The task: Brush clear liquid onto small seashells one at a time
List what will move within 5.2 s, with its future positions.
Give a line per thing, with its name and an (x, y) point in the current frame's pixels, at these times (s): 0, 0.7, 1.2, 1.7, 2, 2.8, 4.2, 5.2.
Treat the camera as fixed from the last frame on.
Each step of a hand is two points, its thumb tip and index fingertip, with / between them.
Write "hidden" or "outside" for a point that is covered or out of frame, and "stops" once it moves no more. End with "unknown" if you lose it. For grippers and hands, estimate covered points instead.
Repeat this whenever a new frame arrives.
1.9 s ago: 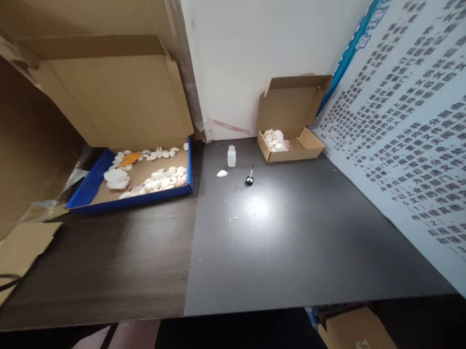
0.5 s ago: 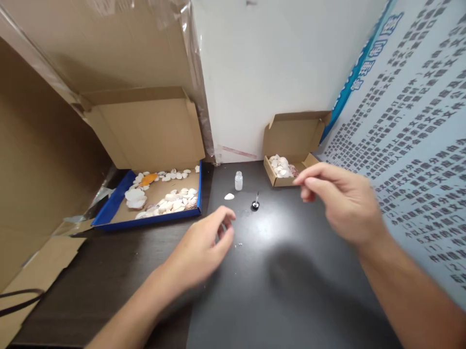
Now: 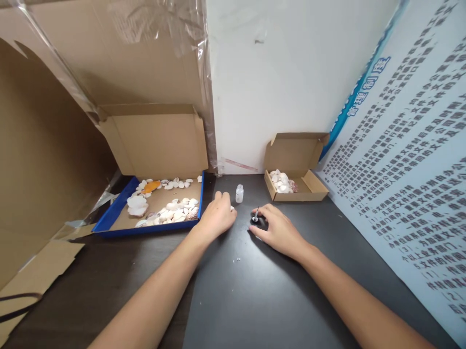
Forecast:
small white seashell: (232, 207) (228, 204) (231, 205) (228, 216) (234, 217) (234, 213) (237, 214) (238, 225)
black cap with applicator brush: (256, 219) (258, 218) (258, 221) (260, 222) (263, 226) (262, 227) (266, 217) (264, 218)
left hand: (232, 209)/(231, 203) (226, 215)/(228, 215) (228, 206)/(229, 206) (237, 214)/(231, 220) (238, 216)/(234, 220) (237, 214)/(236, 214) (239, 216)/(238, 220) (240, 224)/(235, 230)
right hand: (254, 226)/(252, 218) (255, 222)/(250, 217) (254, 223)/(249, 219) (258, 222)/(252, 224) (258, 224)/(252, 227) (258, 225)/(260, 226) (261, 220)/(259, 219) (260, 220)/(258, 218)

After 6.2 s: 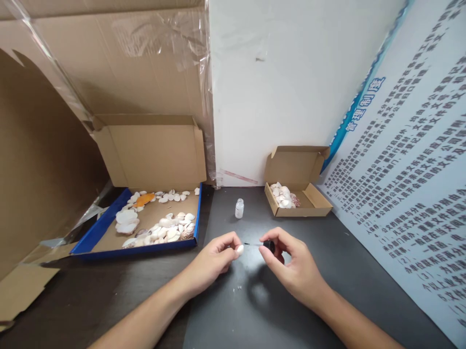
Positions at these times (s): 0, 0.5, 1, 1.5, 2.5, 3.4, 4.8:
black cap with applicator brush: (267, 245) (268, 245) (266, 249) (265, 249) (268, 247) (264, 254) (263, 255)
left hand: (244, 250)/(236, 255) (244, 250)/(236, 255) (243, 251)/(237, 255) (245, 249)/(236, 252) (243, 250)/(235, 251) (157, 216)/(160, 221) (141, 226)/(138, 226)
right hand: (263, 247)/(262, 247) (265, 245)/(265, 246) (263, 247)/(263, 246) (262, 249)/(264, 250) (263, 245)/(267, 247) (258, 253)/(261, 254) (257, 255)/(257, 257)

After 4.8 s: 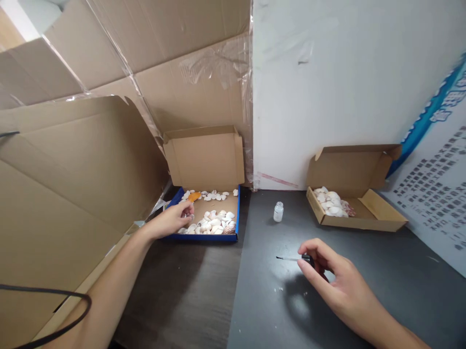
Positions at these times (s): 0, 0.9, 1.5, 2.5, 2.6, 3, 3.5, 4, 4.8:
black cap with applicator brush: (306, 260) (328, 235) (339, 244) (323, 250) (322, 251) (319, 250) (314, 245) (316, 253) (317, 243)
small clear bottle: (278, 212) (278, 211) (282, 244) (289, 256) (289, 256) (288, 255) (287, 253) (288, 256) (284, 253)
left hand: (194, 218)/(191, 218) (281, 216)/(272, 208) (290, 249)/(275, 248) (285, 258)/(278, 254) (282, 257)/(277, 254) (277, 256)/(276, 253) (282, 257)/(277, 252) (277, 257)/(276, 254) (288, 261)/(278, 255)
right hand: (299, 259)/(299, 261) (323, 230)/(323, 233) (337, 245)/(332, 236) (317, 249)/(310, 248) (315, 250)/(309, 250) (313, 247)/(307, 250) (312, 238)/(306, 247) (313, 255)/(308, 246) (314, 244)/(310, 240)

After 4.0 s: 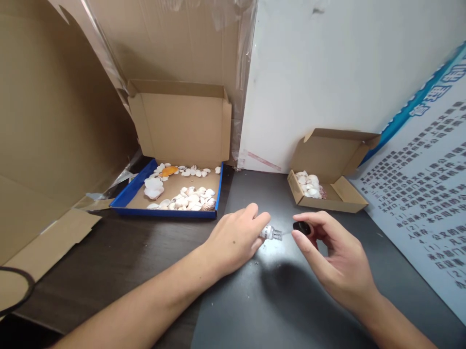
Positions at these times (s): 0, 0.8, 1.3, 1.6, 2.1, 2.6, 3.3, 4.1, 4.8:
black cap with applicator brush: (300, 229) (300, 220) (304, 224) (304, 225) (305, 218) (300, 220) (297, 217) (300, 215) (307, 210)
small clear bottle: (269, 233) (265, 230) (264, 227) (265, 227) (267, 231) (271, 234) (270, 233) (269, 233) (267, 218)
left hand: (257, 234)/(257, 231) (269, 237)/(259, 232) (277, 234)/(256, 236) (278, 235)/(257, 237) (276, 238)/(260, 237) (275, 242)/(259, 237) (273, 240)/(258, 236) (273, 241)/(259, 235) (273, 225)/(260, 226)
right hand: (297, 231)/(293, 222) (299, 221)/(293, 217) (301, 227)/(300, 221) (300, 222)/(305, 223) (304, 221)/(298, 213) (302, 226)/(291, 210) (297, 219)/(291, 215) (302, 218)/(294, 212) (309, 206)/(299, 203)

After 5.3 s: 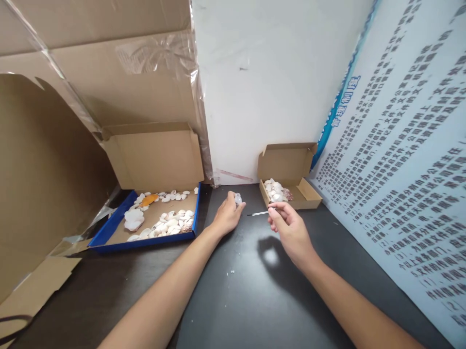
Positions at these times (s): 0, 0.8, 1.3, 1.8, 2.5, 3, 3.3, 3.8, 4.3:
black cap with applicator brush: (271, 211) (262, 221) (254, 230) (254, 232) (251, 235) stops
small brown patterned seashell: hidden (224, 231) (224, 241) (227, 241) (228, 243) stops
left hand: (244, 203)/(238, 201) (225, 238)/(229, 229) (230, 248)/(225, 245) (233, 248)/(228, 249) (234, 246)/(227, 250) (234, 247)/(229, 250) (234, 246)/(230, 251) (235, 249)/(228, 254) (236, 251)/(228, 253)
right hand: (269, 208)/(268, 208) (261, 216)/(261, 218) (253, 231)/(253, 230) (252, 233)/(252, 230) (247, 241)/(247, 236) (248, 239)/(249, 235) stops

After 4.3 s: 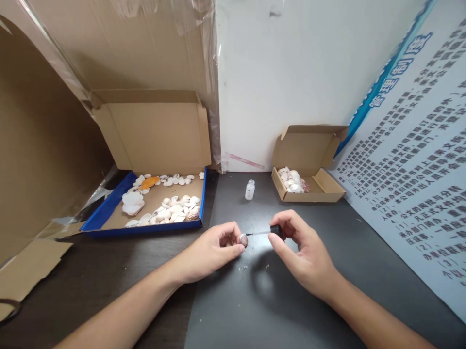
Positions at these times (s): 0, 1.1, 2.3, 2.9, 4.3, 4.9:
right hand: (271, 236)/(271, 232) (270, 229)/(270, 231) (271, 231)/(274, 230) (271, 233)/(274, 231) (276, 233)/(280, 233) (277, 235)/(281, 233)

